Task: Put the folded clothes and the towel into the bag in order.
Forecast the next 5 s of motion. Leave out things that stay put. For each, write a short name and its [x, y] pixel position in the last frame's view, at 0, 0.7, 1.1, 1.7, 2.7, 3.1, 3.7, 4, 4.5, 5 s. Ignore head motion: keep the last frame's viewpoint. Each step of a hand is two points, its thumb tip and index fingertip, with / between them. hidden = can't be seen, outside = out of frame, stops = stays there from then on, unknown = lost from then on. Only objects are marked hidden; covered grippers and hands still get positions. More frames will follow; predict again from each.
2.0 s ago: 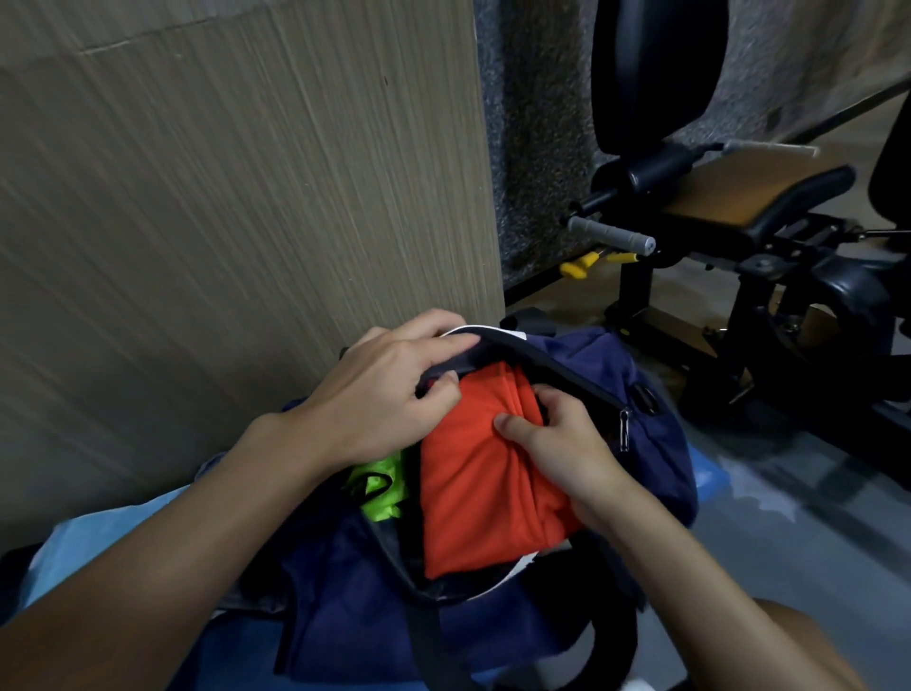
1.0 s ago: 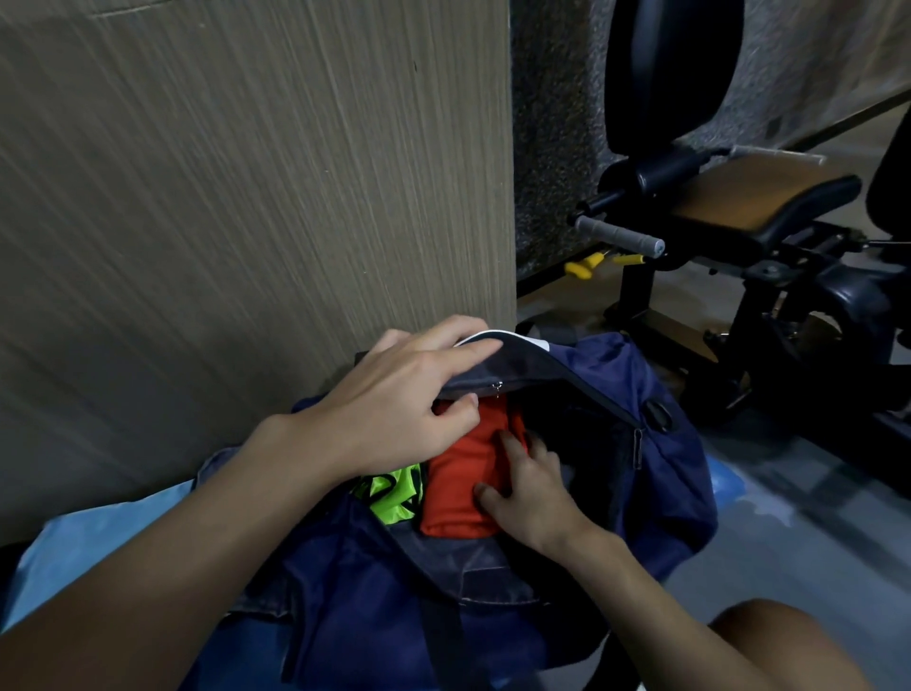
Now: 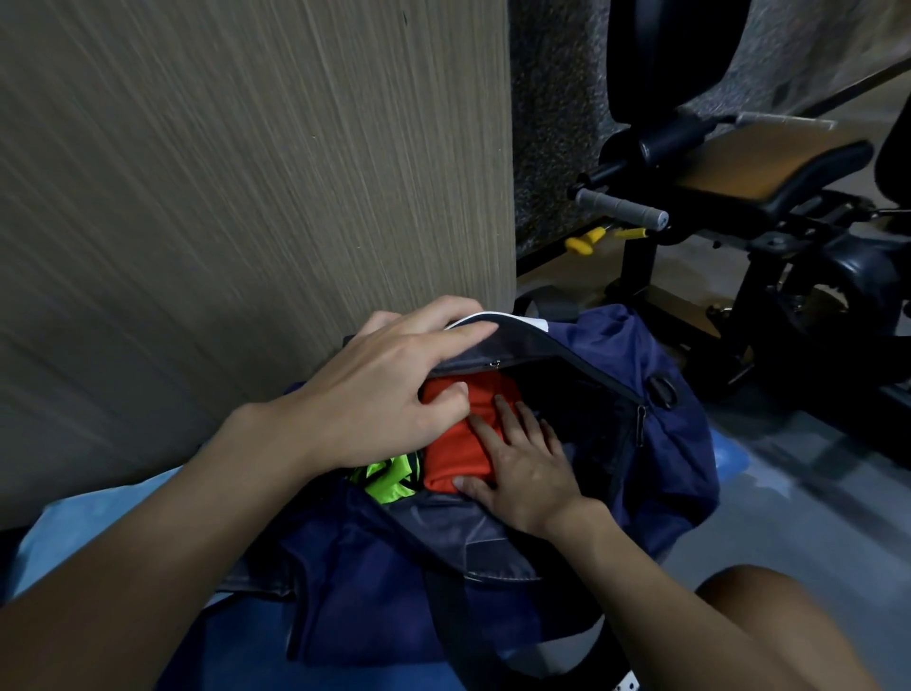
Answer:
folded turquoise garment: [83, 527] [83, 527] [83, 527] [83, 527] [83, 527] [83, 527] [70, 580] outside [25, 593] outside
navy duffel bag: [484, 502] [499, 492] [496, 467] stops
left hand: [462, 385]/[500, 326] [437, 451]/[467, 383] [172, 549]/[209, 503] [102, 574]/[130, 527] [113, 581]/[125, 519] [119, 580]/[127, 525] [37, 570]/[46, 520] outside [21, 637]/outside outside
right hand: [454, 476]/[471, 404] [437, 553]/[437, 490] [234, 642]/[221, 601] [178, 520]/[229, 505] [199, 483]/[197, 448] [172, 507]/[181, 487] [92, 522]/[89, 487] outside [8, 564]/[103, 501] [1, 533]/[30, 485]

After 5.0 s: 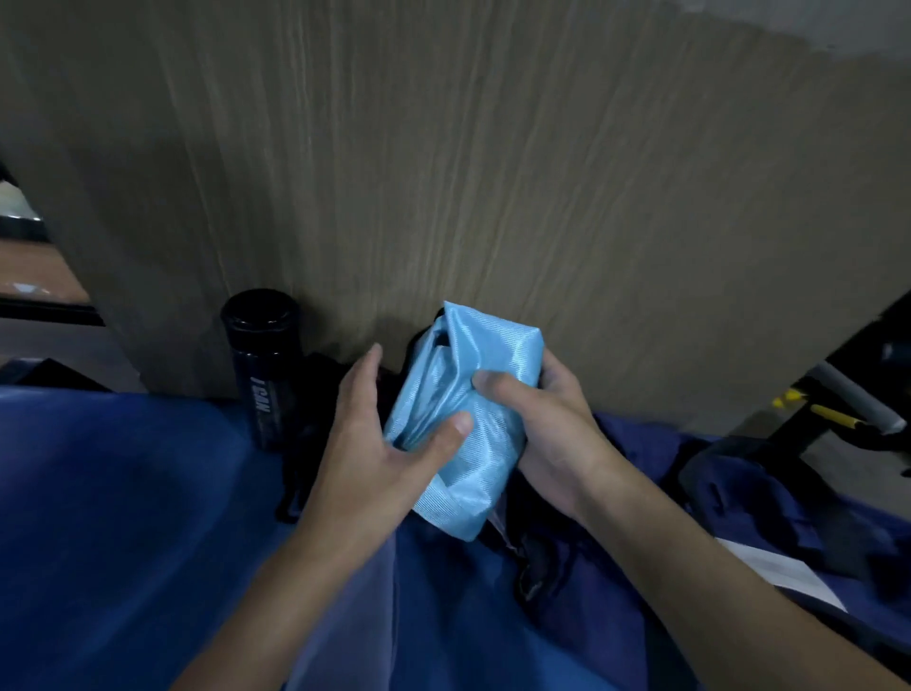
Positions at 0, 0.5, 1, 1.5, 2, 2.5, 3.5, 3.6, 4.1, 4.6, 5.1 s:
folded turquoise garment: [463, 416] [833, 605] outside outside [840, 588] [792, 553] [803, 540] [800, 556] [820, 564] [792, 564] [783, 576]
navy duffel bag: [719, 556] [719, 556] [719, 556] [688, 578] [699, 577] [694, 574] [684, 576] [685, 576] [679, 577] [675, 578] [668, 572]
left hand: [470, 420]/[383, 342] [803, 563]/[784, 544] [838, 631]/[841, 628] [874, 638]/outside [796, 532]/[795, 500] [779, 522]/[768, 494] [859, 603]/[835, 565] [814, 618]/[831, 566] [865, 599]/[834, 565] [815, 598]/[803, 542] [831, 609]/[809, 550]
right hand: [473, 383]/[477, 356] [906, 565]/[865, 531] outside/[855, 632] outside outside outside outside outside outside outside outside

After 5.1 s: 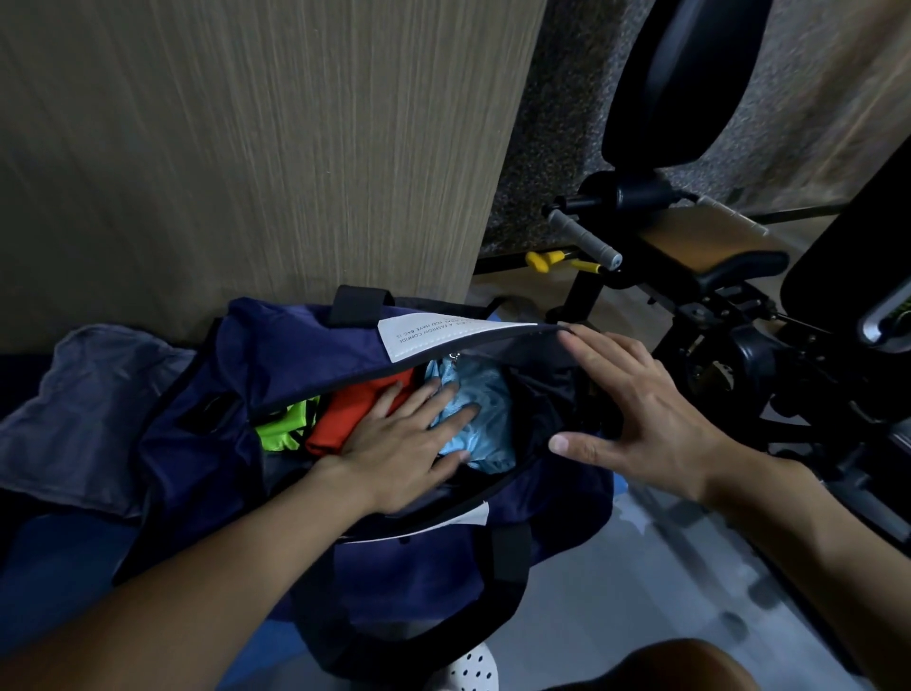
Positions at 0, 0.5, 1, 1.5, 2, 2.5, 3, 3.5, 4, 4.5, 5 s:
navy duffel bag: [377, 463] [381, 458] [410, 445] stops
left hand: [466, 449]/[476, 398] [466, 446]/[472, 398] [56, 448]/[136, 436] outside outside outside outside outside outside outside outside
right hand: [553, 441]/[558, 324] [548, 440]/[550, 338] [280, 438]/[302, 367] outside [69, 389]/[119, 340] [25, 404]/[99, 365] [62, 418]/[113, 383] [85, 445]/[131, 437] [31, 413]/[47, 389] outside outside

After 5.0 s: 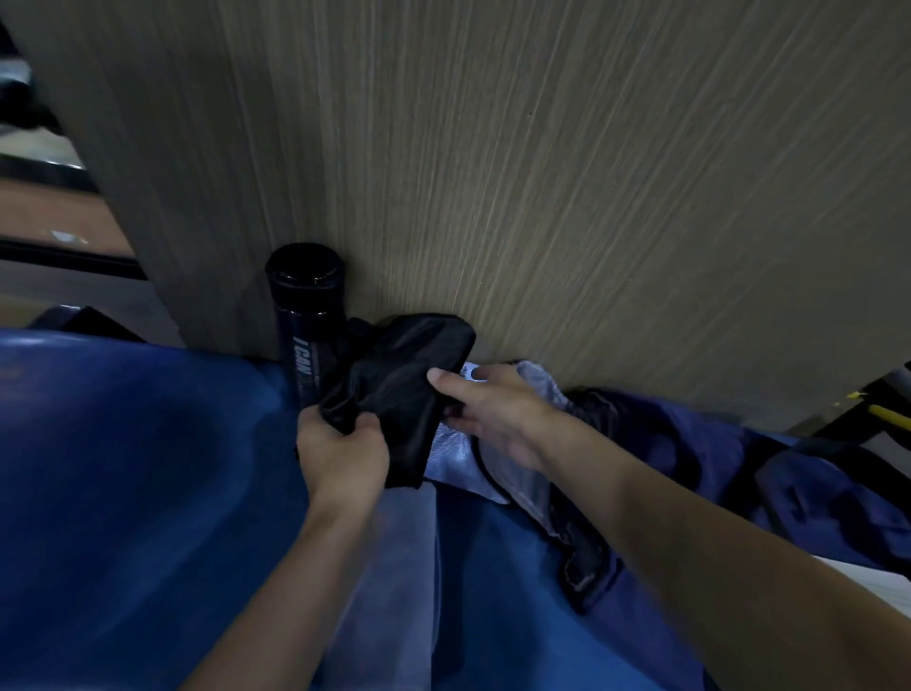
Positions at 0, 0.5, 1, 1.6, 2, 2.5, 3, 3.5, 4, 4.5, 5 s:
folded black garment: [399, 392] [411, 373] [671, 448] outside outside outside outside outside outside [804, 518] [754, 517]
navy duffel bag: [740, 541] [740, 541] [740, 541] [740, 541] [740, 541] [740, 541] [740, 541] [728, 574] [763, 585] [769, 596] [750, 598]
left hand: [369, 415]/[356, 394] [382, 378]/[321, 345] [597, 428]/[581, 386] outside/[910, 577] outside outside [885, 683]/[807, 620] [848, 614]/[784, 510] outside outside [905, 497]/[846, 421]
right hand: [428, 374]/[437, 384] [416, 343]/[434, 321] [646, 397]/[631, 345] outside outside outside outside outside outside [833, 472]/[867, 461] [768, 482]/[801, 462]

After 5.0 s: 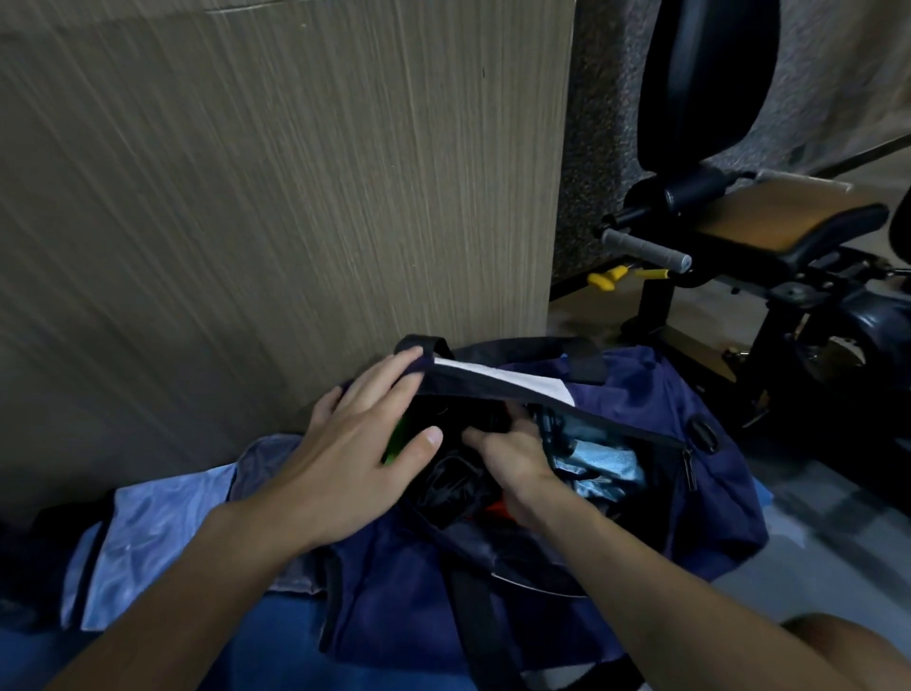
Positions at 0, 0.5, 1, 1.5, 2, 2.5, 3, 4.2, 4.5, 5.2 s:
folded black garment: [455, 470] [439, 439] [426, 426] [436, 462] stops
shiny periwinkle blue garment: [149, 539] [149, 539] [149, 539] [149, 539] [149, 539] [149, 539] [149, 539] [149, 539] [183, 537] [117, 557]
navy duffel bag: [534, 520] [535, 508] [538, 509] [541, 514] [533, 500] [522, 486] stops
left hand: [436, 425]/[432, 368] [410, 376]/[428, 334] [409, 381]/[426, 345] [406, 387]/[424, 366] [416, 395]/[434, 367] [212, 529]/[230, 501] [138, 562]/[152, 527] [163, 570]/[173, 515] [157, 572]/[170, 516] [120, 561]/[74, 508]
right hand: [461, 431]/[481, 397] [424, 432]/[448, 407] [408, 438]/[431, 395] [402, 475]/[437, 401] [445, 483]/[455, 435] [236, 587]/[249, 588] [172, 563]/[206, 551] [248, 471]/[250, 461] [226, 506]/[225, 457] [113, 490]/[110, 483]

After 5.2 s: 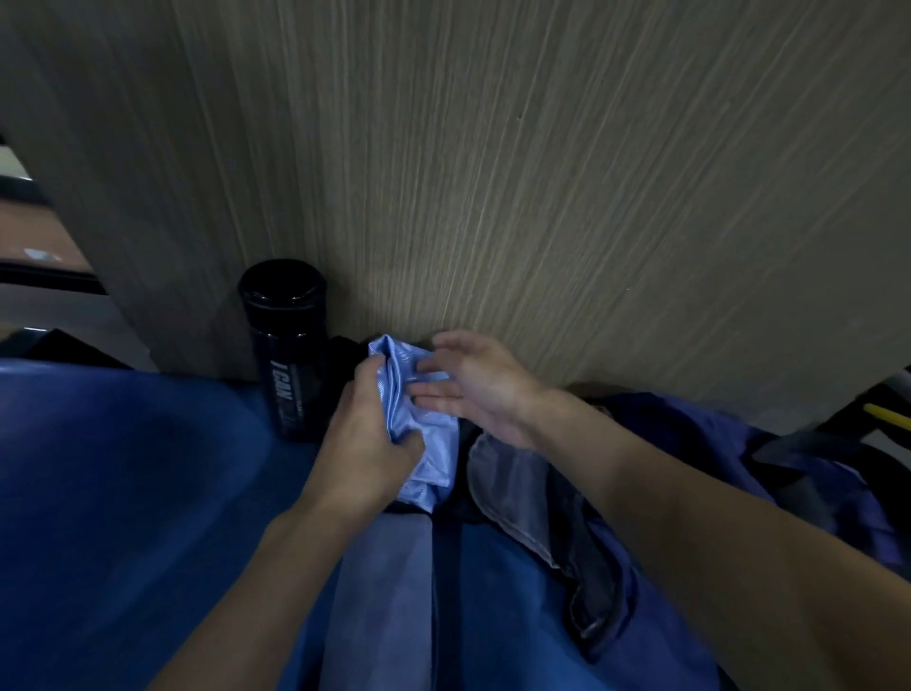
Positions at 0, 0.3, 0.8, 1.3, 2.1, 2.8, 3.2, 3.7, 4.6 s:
shiny periwinkle blue garment: [420, 425] [414, 421] [458, 407] [789, 652] outside outside outside outside [906, 549]
navy duffel bag: [740, 549] [740, 549] [740, 549] [740, 549] [740, 549] [740, 549] [740, 549] [774, 596] [782, 606]
left hand: [417, 428]/[405, 358] [394, 431]/[385, 359] [468, 383]/[408, 317] [637, 538]/[700, 489] outside outside outside/[866, 623] outside outside
right hand: [432, 359]/[426, 350] [418, 397]/[458, 378] [463, 362]/[458, 343] [711, 577]/[713, 390] outside outside outside outside [849, 518]/[854, 498]

